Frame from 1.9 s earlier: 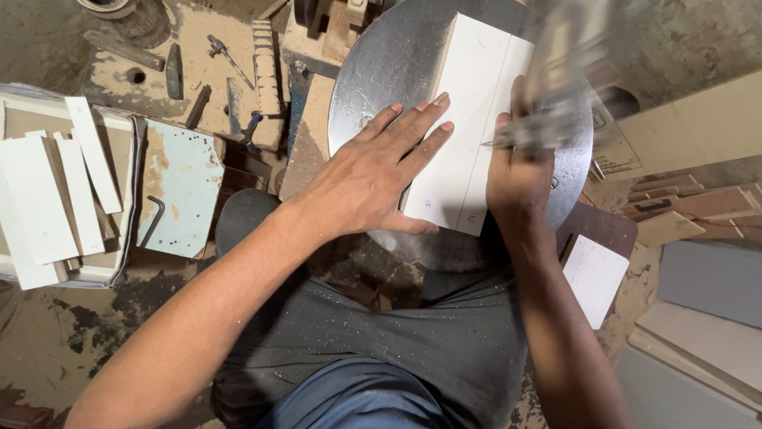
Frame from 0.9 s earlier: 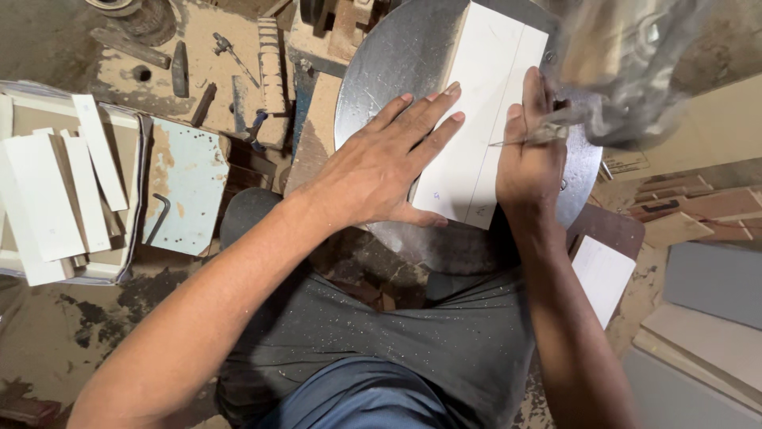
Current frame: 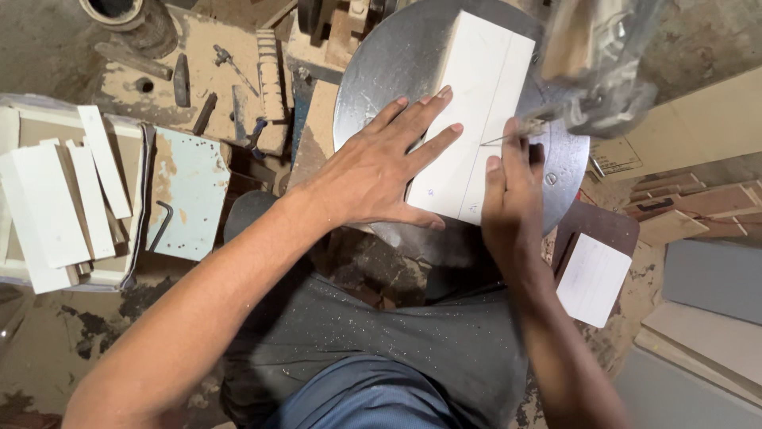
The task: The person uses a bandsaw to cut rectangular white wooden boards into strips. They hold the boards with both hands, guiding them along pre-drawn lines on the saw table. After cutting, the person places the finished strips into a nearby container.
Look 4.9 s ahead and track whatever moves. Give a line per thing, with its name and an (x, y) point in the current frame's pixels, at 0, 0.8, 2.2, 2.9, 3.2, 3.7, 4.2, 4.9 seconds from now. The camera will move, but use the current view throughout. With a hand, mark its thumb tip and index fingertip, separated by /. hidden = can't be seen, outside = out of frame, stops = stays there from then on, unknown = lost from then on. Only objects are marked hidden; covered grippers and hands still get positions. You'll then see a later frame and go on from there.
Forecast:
white rectangular board: (470, 119) (465, 113) (467, 105) (473, 108) (474, 100) (476, 96) (474, 94) (476, 89)
left hand: (440, 233)/(457, 125) (446, 217)/(459, 115) (445, 210)/(459, 106) (443, 213)/(461, 107) (448, 207)/(460, 100) (453, 203)/(462, 98) (456, 203)/(466, 96) (452, 202)/(468, 94)
right hand: (497, 161)/(494, 152) (494, 153)/(501, 123) (494, 147)/(508, 108) (495, 150)/(507, 114) (492, 144)/(500, 114) (492, 137)/(501, 103) (497, 139)/(511, 105) (499, 139)/(508, 109)

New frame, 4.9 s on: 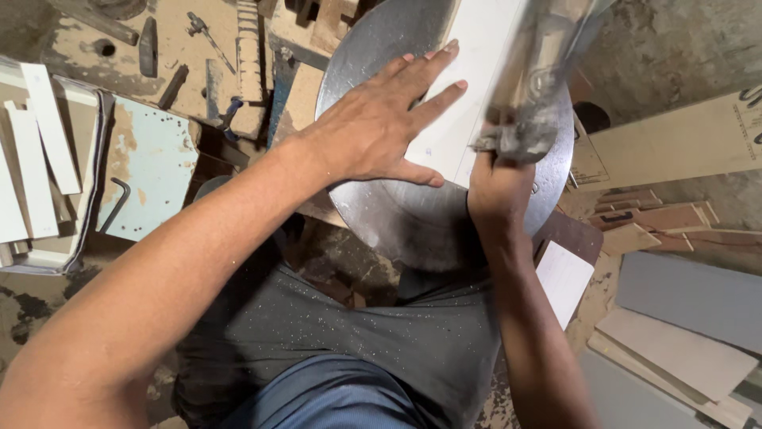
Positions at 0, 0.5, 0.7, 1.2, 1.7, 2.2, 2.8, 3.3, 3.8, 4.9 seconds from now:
white rectangular board: (472, 79) (471, 78) (469, 77) (468, 70) (471, 70) (473, 63) (473, 62) (472, 60) (480, 48) (477, 49)
left hand: (441, 191)/(464, 82) (441, 187)/(469, 92) (443, 187)/(471, 88) (434, 184)/(464, 89) (429, 177)/(462, 79) (435, 172)/(463, 76) (437, 168)/(464, 77) (437, 168)/(465, 74) (446, 161)/(474, 60) (446, 154)/(472, 60)
right hand: (491, 132)/(501, 103) (487, 127)/(505, 93) (489, 130)/(503, 101) (478, 128)/(500, 95) (477, 126)/(492, 97) (483, 111)/(504, 77) (503, 115)/(523, 77) (498, 118)/(499, 89) (482, 106)/(510, 65) (483, 118)/(510, 82)

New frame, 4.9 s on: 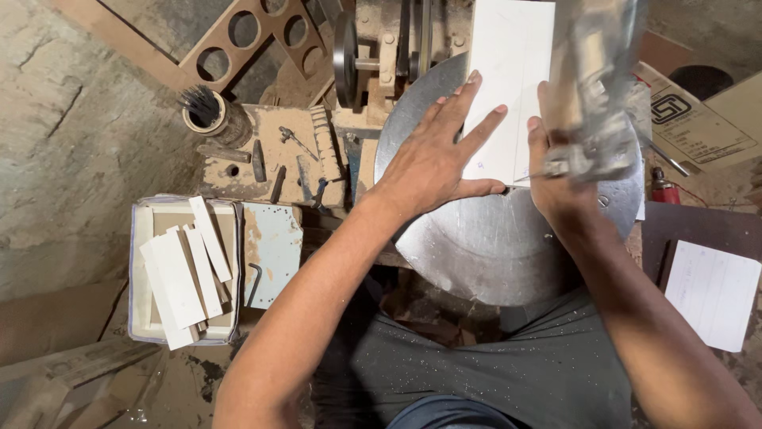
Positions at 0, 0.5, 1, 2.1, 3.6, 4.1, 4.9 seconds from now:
white rectangular board: (508, 92) (500, 88) (468, 152) (84, 327) (186, 216) stops
narrow white wooden strip: hidden hidden (552, 157) (187, 266) (187, 266) hidden hidden
brown wooden strip: hidden hidden hidden hidden (242, 236) (200, 244) (241, 212)
left hand: (503, 192)/(505, 104) (500, 191)/(503, 104) (483, 232)/(483, 143) (143, 304)/(98, 289) (274, 230)/(242, 224) (245, 233)/(201, 230) (370, 291)/(351, 269)
right hand: (537, 145)/(557, 104) (562, 124)/(577, 86) (568, 186)/(567, 175) (286, 321)/(268, 304) (435, 289)/(431, 282) (465, 293)/(463, 282) (596, 210)/(604, 194)

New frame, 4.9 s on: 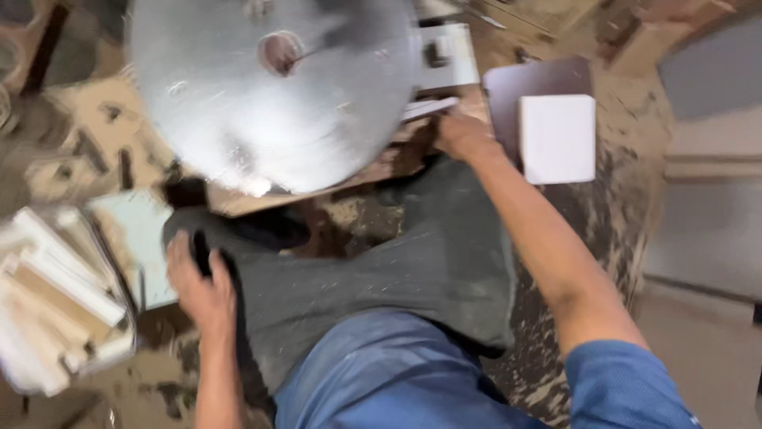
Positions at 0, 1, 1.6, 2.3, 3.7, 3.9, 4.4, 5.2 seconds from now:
large white board with blue lines and writing: (557, 138) (578, 174) (390, 135) (266, 106) (273, 97) (272, 97) (274, 97) (271, 91)
left hand: (209, 255)/(181, 235) (348, 207)/(357, 178) (370, 221)/(405, 177) (283, 181)/(304, 128) (279, 172)/(313, 120) stops
right hand: (440, 143)/(446, 128) (617, 203)/(604, 213) (421, 225)/(410, 213) (336, 61)/(334, 26) (341, 47)/(346, 20) (342, 48)/(344, 19) (345, 48)/(346, 18) (343, 44)/(344, 11)

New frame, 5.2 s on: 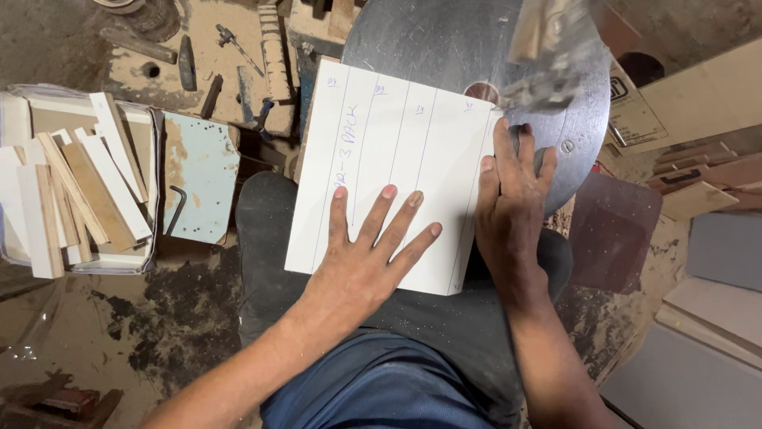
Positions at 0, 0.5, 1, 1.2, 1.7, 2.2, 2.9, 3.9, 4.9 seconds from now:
large white board with blue lines and writing: (393, 179) (395, 177) (396, 172) (395, 170) (397, 167) (400, 162) (400, 159) (400, 149) (401, 139)
left hand: (379, 259)/(436, 226) (377, 258)/(437, 224) (377, 254)/(438, 222) (377, 254)/(437, 220) (382, 251)/(440, 217) (380, 244)/(443, 211) (383, 242)/(440, 207) (382, 235)/(440, 202) (422, 273)/(443, 192)
right hand: (491, 163)/(503, 127) (496, 161)/(507, 125) (497, 160)/(509, 124) (497, 159)/(510, 122) (499, 156)/(512, 119) (504, 149)/(516, 112) (500, 143)/(511, 107) (506, 134)/(513, 99) (503, 128)/(516, 89)

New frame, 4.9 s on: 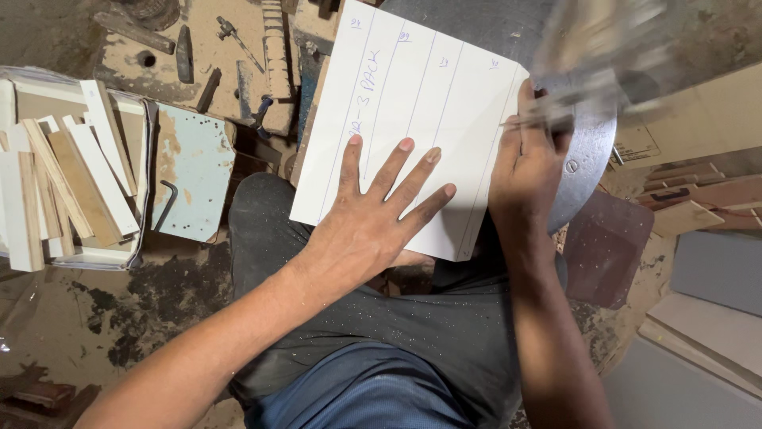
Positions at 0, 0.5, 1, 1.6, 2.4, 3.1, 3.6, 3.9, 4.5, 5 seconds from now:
large white board with blue lines and writing: (411, 133) (412, 125) (411, 123) (415, 118) (417, 112) (417, 104) (415, 100) (415, 96) (418, 92) (417, 89)
left hand: (425, 269)/(451, 188) (426, 265)/(453, 184) (427, 262)/(456, 178) (428, 259)/(461, 173) (432, 251)/(467, 167) (435, 241)/(467, 158) (435, 242)/(466, 156) (437, 240)/(466, 151) (436, 237)/(468, 149) (437, 238)/(471, 147)
right hand: (512, 128)/(527, 90) (515, 124)/(530, 89) (513, 123)/(527, 89) (517, 118)/(531, 82) (522, 113)/(535, 76) (544, 123)/(551, 78) (534, 122)/(539, 74) (544, 124)/(548, 74) (535, 111)/(529, 75) (534, 118)/(532, 79)

